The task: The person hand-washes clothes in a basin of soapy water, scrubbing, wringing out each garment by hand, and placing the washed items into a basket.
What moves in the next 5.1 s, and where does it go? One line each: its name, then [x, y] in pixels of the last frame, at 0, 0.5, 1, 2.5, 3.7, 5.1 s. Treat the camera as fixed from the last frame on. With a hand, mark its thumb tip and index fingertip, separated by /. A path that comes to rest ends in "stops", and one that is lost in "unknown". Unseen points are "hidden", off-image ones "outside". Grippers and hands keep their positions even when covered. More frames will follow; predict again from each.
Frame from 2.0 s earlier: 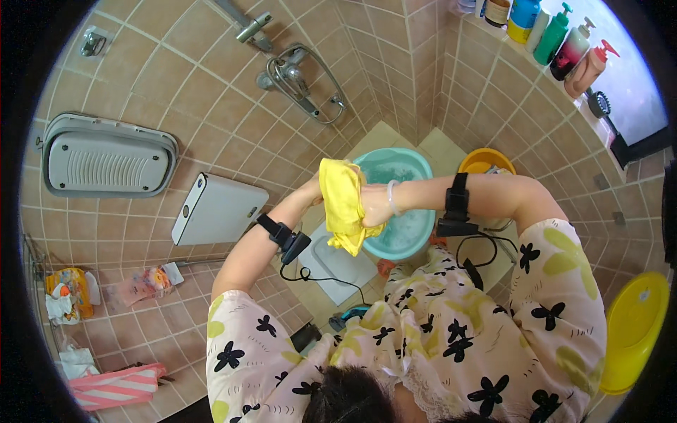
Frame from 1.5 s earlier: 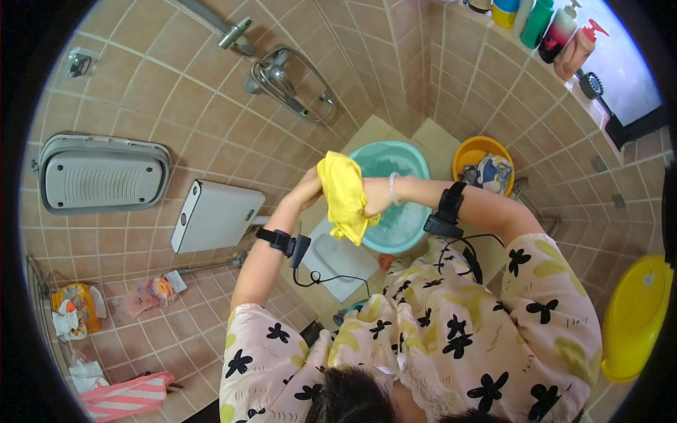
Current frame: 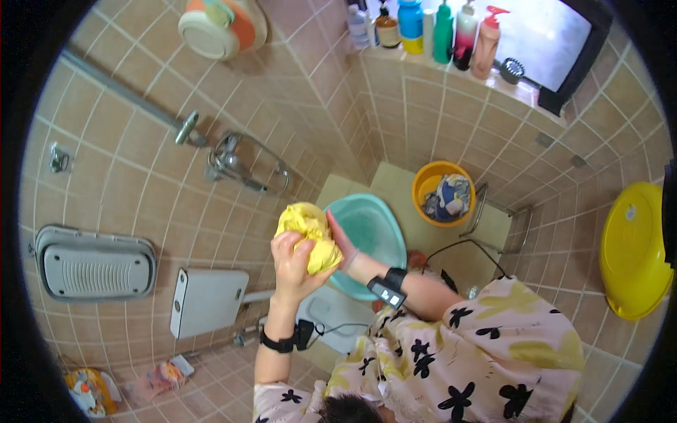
yellow garment: [310, 233] [285, 222] [281, 238] [324, 241] [355, 345] [358, 344]
left hand: [334, 262]/[314, 246] [244, 242]/[246, 229] [252, 249]/[275, 233] [329, 211]/[312, 207] [368, 349]/[351, 352] [393, 354]/[393, 356]
right hand: [330, 211]/[299, 220] [320, 189]/[312, 189] [276, 238]/[275, 222] [322, 273]/[320, 271] [375, 260]/[380, 250] [442, 255]/[445, 251]

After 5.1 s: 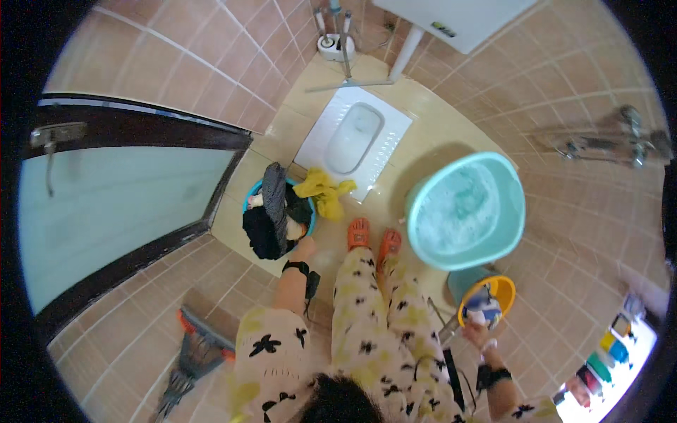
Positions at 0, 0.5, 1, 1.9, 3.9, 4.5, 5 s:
yellow garment: [323, 191] [322, 181] [292, 198] [290, 224] stops
blue patterned garment: [482, 308] [482, 308] [482, 308] [482, 308] [489, 254] [451, 208] [451, 210]
left hand: [314, 247]/[309, 244] [329, 196]/[314, 198] [300, 229]/[286, 226] [338, 240]/[335, 240] [483, 232]/[471, 231] [449, 198]/[437, 189] [439, 220]/[449, 196]
right hand: [465, 327]/[463, 325] [468, 323]/[468, 324] [470, 306]/[469, 306] [445, 323]/[441, 322] [527, 301]/[526, 281] [480, 231]/[484, 235] [446, 232]/[457, 222]

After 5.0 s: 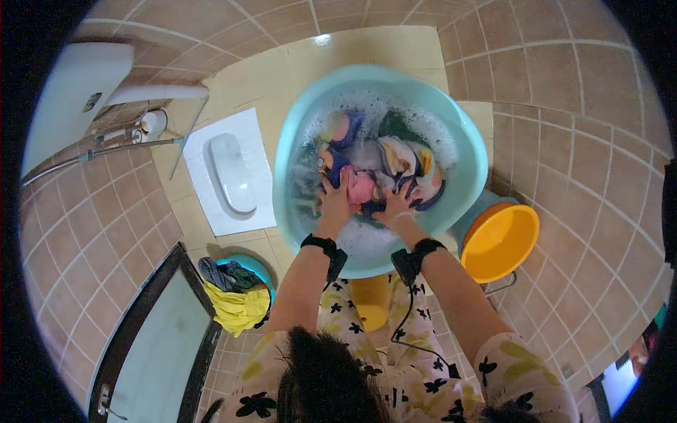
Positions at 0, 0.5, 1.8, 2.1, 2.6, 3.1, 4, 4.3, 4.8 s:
blue patterned garment: [376, 169] [353, 163] [381, 171] [374, 165] [369, 168] [387, 181] hidden [543, 194] [364, 148]
left hand: [355, 209]/[344, 171] [328, 167]/[327, 164] [337, 202]/[325, 198] [334, 212]/[318, 202] [319, 229]/[317, 220] [329, 246]/[325, 234] unknown
right hand: [374, 217]/[386, 187] [386, 176]/[392, 166] [441, 157]/[435, 144] [406, 175]/[412, 171] [386, 195]/[404, 180] [491, 245]/[486, 231] unknown

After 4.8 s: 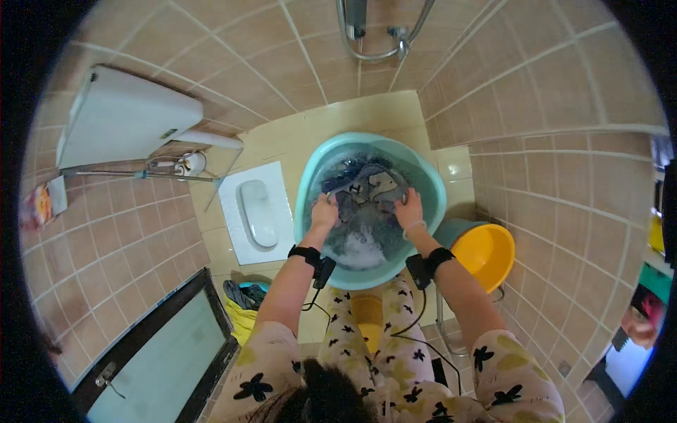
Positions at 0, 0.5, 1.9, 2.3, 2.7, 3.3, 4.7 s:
blue patterned garment: [365, 190] [365, 200] hidden [419, 304] [373, 190] [376, 178] hidden
left hand: [338, 196]/[330, 194] [352, 207]/[345, 203] unknown
right hand: [400, 201]/[405, 187] [376, 216]/[375, 205] unknown

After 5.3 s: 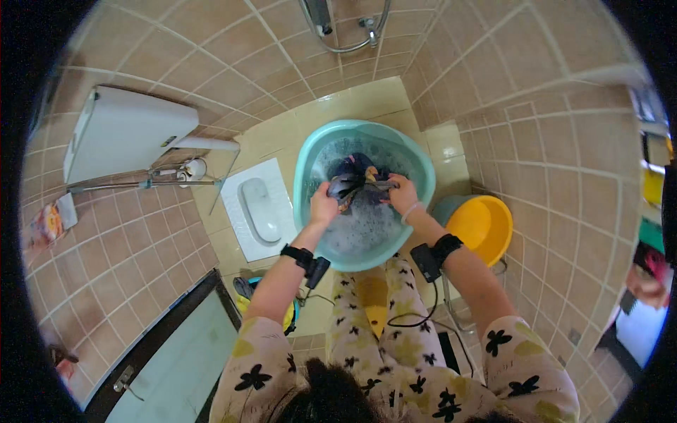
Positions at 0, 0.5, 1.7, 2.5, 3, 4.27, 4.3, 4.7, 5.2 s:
blue patterned garment: [360, 180] [344, 165] [351, 177] [349, 169] [345, 170] [352, 181] [354, 180] [347, 183] [361, 187]
left hand: [330, 201]/[332, 189] [343, 189]/[341, 182] [346, 210]/[331, 190] [357, 181]/[379, 182] [365, 183]/[370, 184] [329, 198]/[325, 194] [330, 198]/[327, 195] [333, 222]/[325, 205] [339, 221]/[330, 208]
right hand: [384, 188]/[376, 178] [360, 196]/[358, 182] [387, 199]/[388, 171] [387, 217]/[389, 206] [362, 201]/[372, 199] [368, 186]/[371, 177] [371, 186]/[375, 178] [408, 218]/[410, 214] [450, 253]/[446, 249]

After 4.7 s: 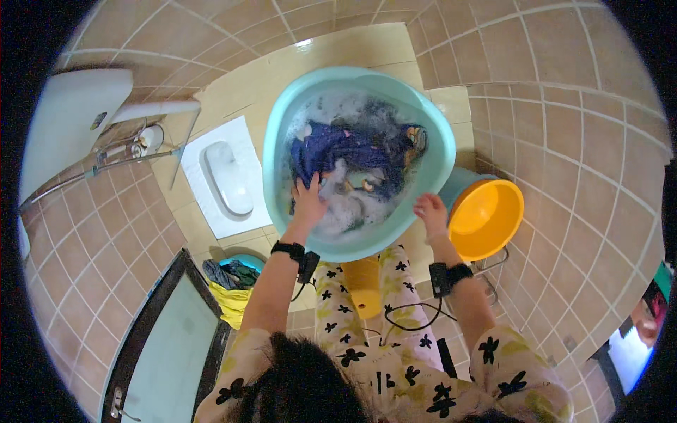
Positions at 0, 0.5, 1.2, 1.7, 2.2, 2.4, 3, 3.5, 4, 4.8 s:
blue patterned garment: [354, 157] [371, 159] [397, 162] stops
orange plastic basin: [486, 219] [488, 218] [471, 210] [465, 216] [481, 214] [474, 209] [372, 206] [349, 162] [341, 164] [144, 230]
left hand: [328, 200]/[319, 176] [336, 197]/[324, 178] [437, 218]/[423, 211] [427, 222]/[420, 220] [432, 228]/[430, 224] [417, 230]/[415, 220] [307, 259]/[306, 249] [321, 208]/[323, 207] [329, 217]/[330, 214] [225, 236]/[232, 227]
right hand: [423, 200]/[425, 194] [459, 237]/[454, 232] [448, 254]/[446, 250] [450, 263]/[440, 253] [447, 257]/[442, 252] [455, 248]/[451, 244] [428, 228]/[434, 214] [402, 156]/[410, 143] [400, 171]/[405, 148] [167, 261]/[142, 226]

